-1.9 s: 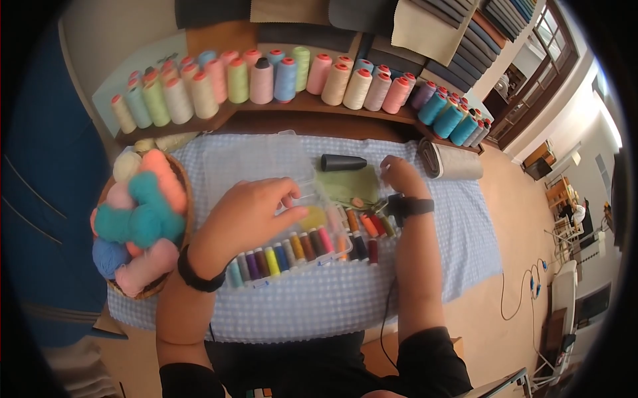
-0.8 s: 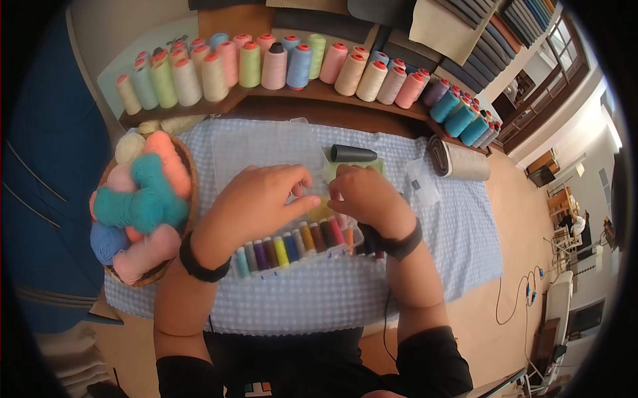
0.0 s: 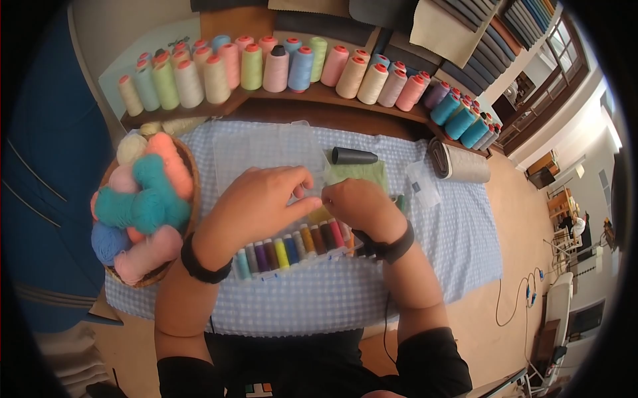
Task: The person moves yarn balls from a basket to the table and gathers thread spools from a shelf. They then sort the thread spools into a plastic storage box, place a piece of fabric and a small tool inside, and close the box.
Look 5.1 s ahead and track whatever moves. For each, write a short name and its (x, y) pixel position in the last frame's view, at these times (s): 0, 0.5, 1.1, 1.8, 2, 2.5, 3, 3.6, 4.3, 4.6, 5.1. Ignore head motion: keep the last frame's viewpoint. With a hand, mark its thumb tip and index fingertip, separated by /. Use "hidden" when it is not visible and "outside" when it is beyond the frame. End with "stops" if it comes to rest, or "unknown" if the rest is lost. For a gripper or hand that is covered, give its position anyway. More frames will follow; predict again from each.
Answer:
beige thread spool: hidden hidden hidden hidden hidden (360, 197) (321, 180) hidden hidden hidden (229, 226)
right hand: (335, 202)/(334, 204) (365, 167)/(366, 166) (353, 197)/(350, 192) (351, 199)/(348, 195) (349, 199)/(347, 196) (362, 185)/(363, 180) (345, 178)/(350, 169) (352, 186)/(360, 180) (376, 176)/(376, 169) (359, 196)/(355, 191) (351, 202)/(346, 200)

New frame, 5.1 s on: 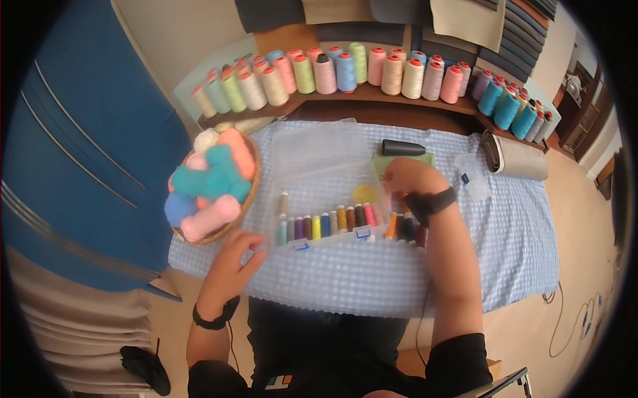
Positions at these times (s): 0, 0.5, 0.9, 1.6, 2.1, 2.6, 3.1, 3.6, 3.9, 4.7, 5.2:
light pink thread spool: (388, 199) (395, 189) (383, 157) (298, 204) (287, 204) stops
brown thread spool: (405, 203) (405, 203) (405, 203) hidden hidden hidden (402, 214) (402, 202) hidden hidden (292, 202)
left hand: (263, 256)/(265, 240) (263, 256)/(260, 237) (289, 257)/(274, 225) (286, 263)/(273, 233) stops
right hand: (393, 188)/(391, 188) (397, 181)/(396, 173) (385, 151)/(390, 144) (296, 188)/(299, 186) (284, 188)/(291, 184) (327, 175)/(332, 172) (400, 216)/(398, 208) (401, 208)/(404, 202) (406, 188)/(410, 184) (289, 197)/(301, 188) (343, 185)/(360, 186)

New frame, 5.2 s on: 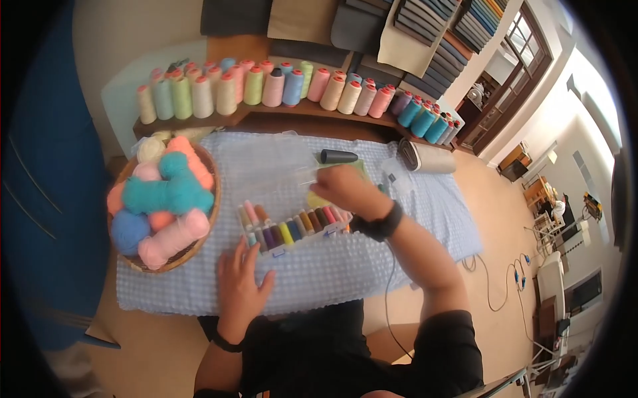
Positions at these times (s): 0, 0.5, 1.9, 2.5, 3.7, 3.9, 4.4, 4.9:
maroon thread spool: hidden (372, 222) (265, 207) (264, 211) (278, 199) stops
white thread spool: hidden hidden hidden hidden (336, 226) (336, 226) (336, 221) (363, 187)
left hand: (269, 273)/(255, 245) (269, 274)/(256, 244) (270, 274)/(254, 247) (271, 273)/(255, 247) (271, 243)/(271, 227) (266, 238)/(266, 223) (264, 241)/(265, 226) (272, 259)/(272, 243)
right hand: (313, 188)/(325, 188) (372, 227)/(375, 218) (263, 213)/(270, 204) (265, 221)/(269, 206) (356, 204)/(350, 196) (344, 229)/(338, 205) (339, 236)/(335, 208) (360, 202)/(361, 182)

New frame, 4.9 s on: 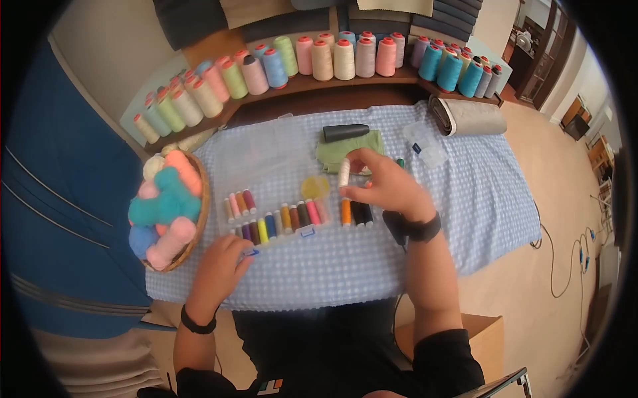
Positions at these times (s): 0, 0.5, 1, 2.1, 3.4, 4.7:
white thread spool: (344, 173) (315, 202) (314, 204) (260, 199) hidden (265, 194)
orange thread spool: (346, 212) (346, 212) (346, 212) (346, 212) (346, 212) (262, 180)
left hand: (250, 261)/(249, 245) (305, 240)/(301, 194) (315, 230)/(312, 188) (260, 211)/(254, 190) (295, 207)/(293, 191) (263, 196)/(263, 166)
right hand: (343, 193)/(350, 165) (322, 226)/(313, 184) (318, 227)/(307, 187) (339, 180)/(334, 165) (357, 162)/(358, 156) (363, 152)/(366, 147)

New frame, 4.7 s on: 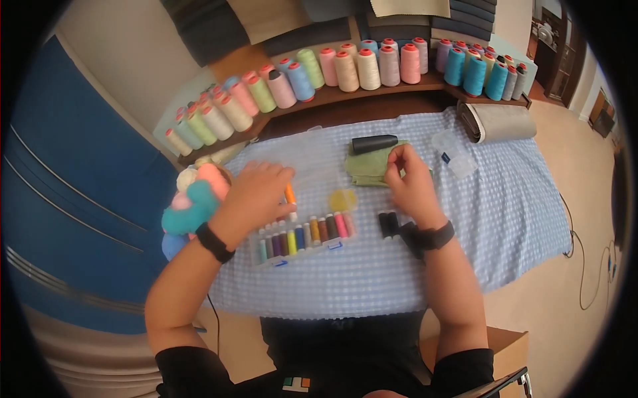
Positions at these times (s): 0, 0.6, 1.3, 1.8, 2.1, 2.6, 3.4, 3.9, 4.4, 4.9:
orange thread spool: (289, 194) (299, 210) (294, 205) stops
navy thread spool: (393, 224) (393, 224) (393, 224) (390, 229) (389, 232) (306, 198) (308, 204) (309, 204) (324, 197) (324, 197)
left hand: (291, 209)/(291, 180) (299, 218)/(295, 201) (367, 236)/(367, 220) (392, 240)/(395, 216) (380, 240)/(385, 215) (305, 210)/(300, 190) (305, 216)/(306, 194) (305, 216)/(307, 196) (306, 221)/(304, 199) (271, 263)/(266, 246)
right hand: (389, 165)/(391, 160) (385, 168)/(385, 161) (395, 164)/(392, 161) (398, 161)/(396, 156) (407, 154)/(404, 149) (403, 157)/(399, 153) (397, 163)/(394, 160) (399, 163)/(396, 159) (407, 197)/(416, 195) (396, 201)/(408, 195)

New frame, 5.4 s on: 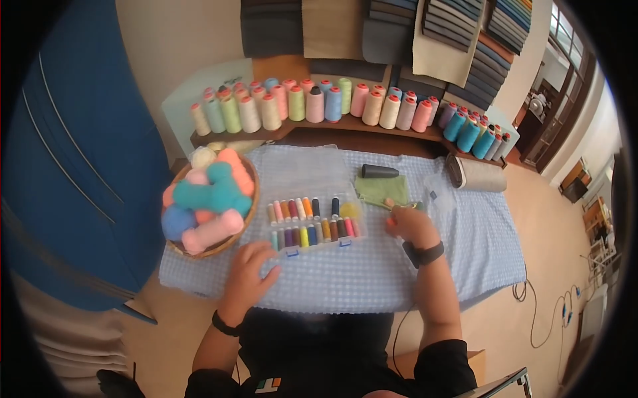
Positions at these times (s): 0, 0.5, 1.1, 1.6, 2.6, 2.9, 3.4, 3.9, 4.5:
navy thread spool: (335, 206) (335, 206) (335, 206) (322, 204) stops
coral thread spool: (391, 223) (376, 210) (349, 211) (334, 208) (326, 202) stops
dark green thread spool: hidden hidden hidden hidden hidden hidden hidden (420, 207) (361, 185)
right hand: (390, 226)/(396, 224) (368, 207)/(377, 213) (343, 200)/(350, 199) (323, 198)/(337, 206) (334, 205)/(341, 207) (388, 175)/(390, 177) (408, 220)/(413, 214) (419, 206)/(425, 207) (363, 191)/(373, 192)

